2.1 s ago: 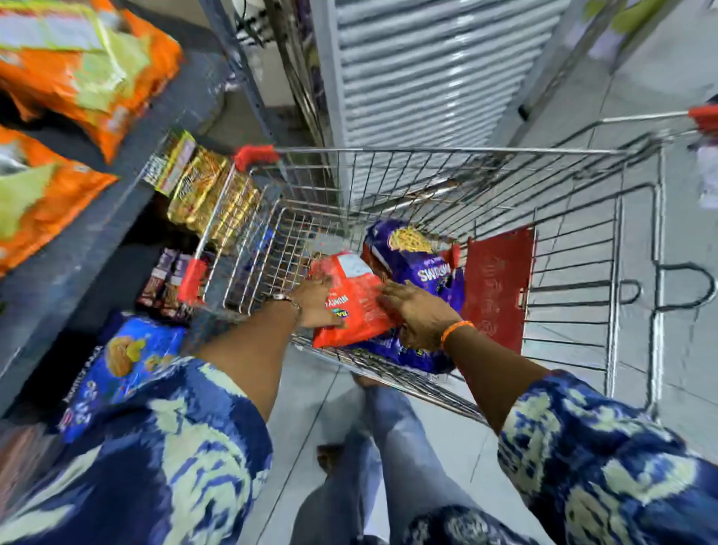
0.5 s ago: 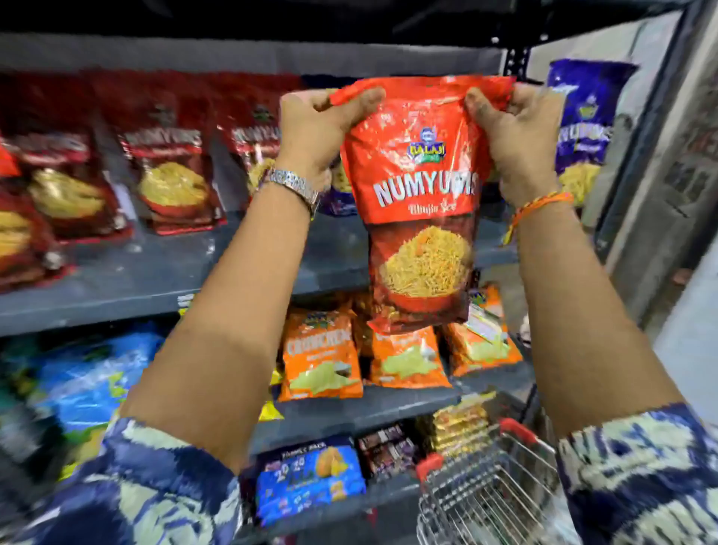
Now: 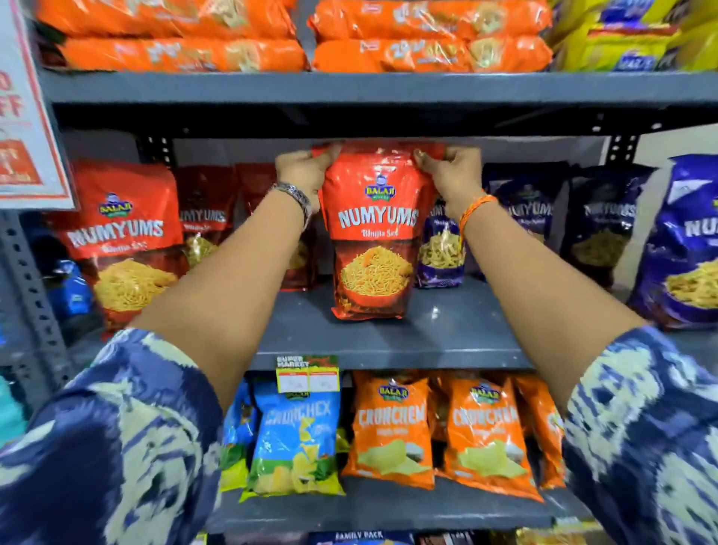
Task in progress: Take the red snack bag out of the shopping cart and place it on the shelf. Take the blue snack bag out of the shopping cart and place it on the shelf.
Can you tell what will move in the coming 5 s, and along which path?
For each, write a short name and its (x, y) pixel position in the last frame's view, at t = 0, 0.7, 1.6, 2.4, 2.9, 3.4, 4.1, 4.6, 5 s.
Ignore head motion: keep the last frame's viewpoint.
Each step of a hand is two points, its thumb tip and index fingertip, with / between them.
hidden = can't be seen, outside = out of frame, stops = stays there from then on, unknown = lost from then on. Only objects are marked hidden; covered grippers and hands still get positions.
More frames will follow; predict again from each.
blue Numyums snack bag: hidden hidden hidden outside outside outside outside (647, 392) (516, 253)
left hand: (341, 155)/(331, 161) (331, 163)/(314, 176) (593, 299)/(594, 278) outside outside outside outside (608, 498)/(590, 434) (489, 336)/(468, 303)
right hand: (410, 157)/(414, 160) (393, 170)/(406, 170) (710, 327)/(716, 324) outside outside outside outside outside/(713, 261) (582, 142)/(572, 142)

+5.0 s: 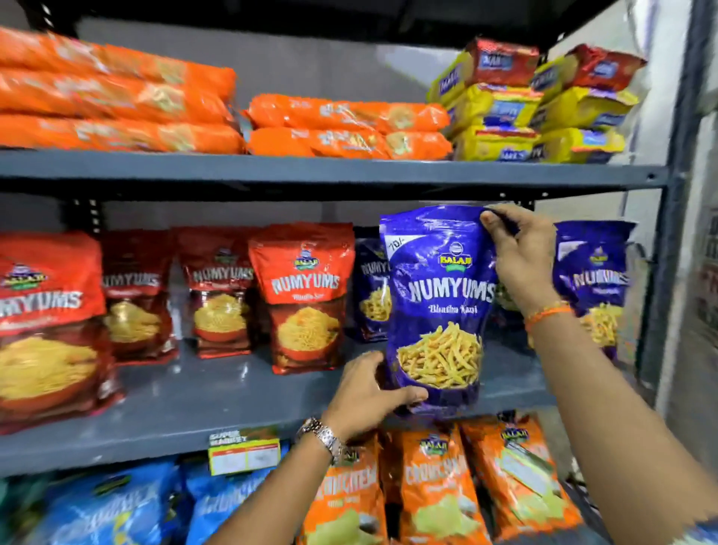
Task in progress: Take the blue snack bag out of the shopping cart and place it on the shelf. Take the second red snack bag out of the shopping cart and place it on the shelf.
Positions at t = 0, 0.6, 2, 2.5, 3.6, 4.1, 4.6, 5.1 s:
blue Numyums snack bag: (441, 309) (403, 291) (393, 291) stops
red Numyums snack bag: outside outside outside outside outside outside outside (315, 330)
left hand: (425, 390)/(405, 357) (397, 354)/(379, 330) outside outside outside outside outside/(489, 521) (321, 451)/(248, 379)
right hand: (481, 216)/(474, 214) (427, 228)/(425, 225) outside outside outside outside (679, 536)/(671, 527) (383, 255)/(379, 269)

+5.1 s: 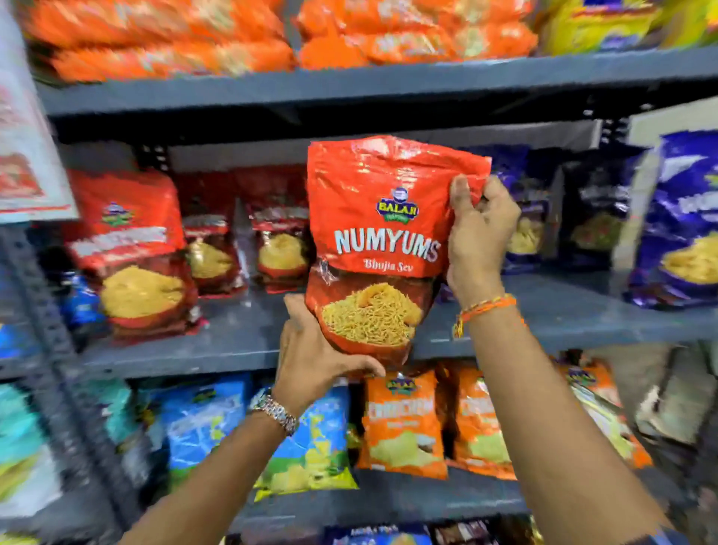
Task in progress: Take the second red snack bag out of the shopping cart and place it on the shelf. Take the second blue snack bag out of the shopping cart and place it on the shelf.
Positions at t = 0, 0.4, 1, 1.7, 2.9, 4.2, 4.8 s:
red Numyums snack bag: (385, 256) (252, 233) (258, 245) stops
blue Numyums snack bag: hidden hidden hidden hidden outside outside (601, 216)
left hand: (392, 371)/(319, 305) (278, 314)/(216, 275) (276, 322)/(228, 279) (391, 330)/(352, 288) outside outside (579, 295)/(554, 262)
right hand: (456, 178)/(451, 194) (289, 152)/(292, 159) (286, 187)/(291, 196) (454, 266)/(448, 263) outside outside (706, 116)/(703, 143)

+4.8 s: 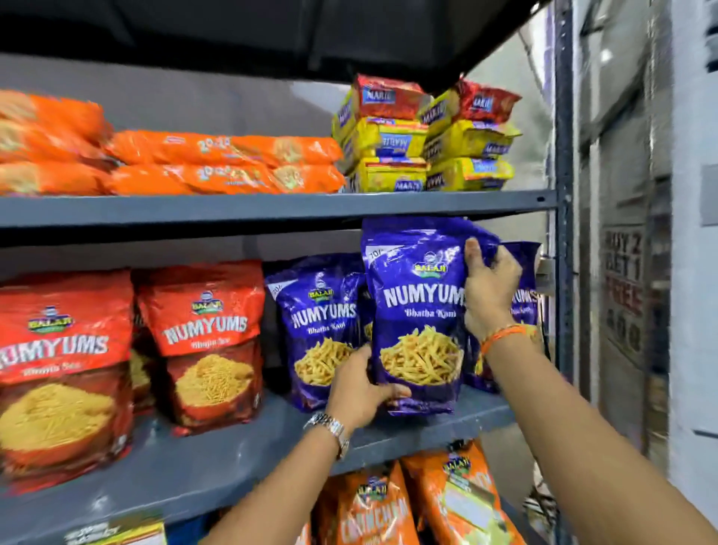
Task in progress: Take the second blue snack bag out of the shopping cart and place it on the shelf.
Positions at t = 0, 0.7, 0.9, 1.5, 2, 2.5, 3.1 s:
red Numyums snack bag: (209, 344) (209, 344) (209, 344) (209, 344) (209, 344) (209, 344) (257, 339)
blue Numyums snack bag: (422, 317) (406, 329) (406, 328) (421, 330) stops
left hand: (412, 396)/(389, 363) (349, 372)/(298, 349) (344, 376)/(291, 354) (341, 393)/(294, 365) (330, 408)/(281, 368) (134, 418)/(23, 401) (105, 442)/outside
right hand: (471, 240)/(473, 260) (380, 393)/(437, 341) (381, 409)/(443, 355) (400, 406)/(453, 363) (402, 405)/(462, 368) (170, 428)/(256, 364) (156, 421)/(246, 358)

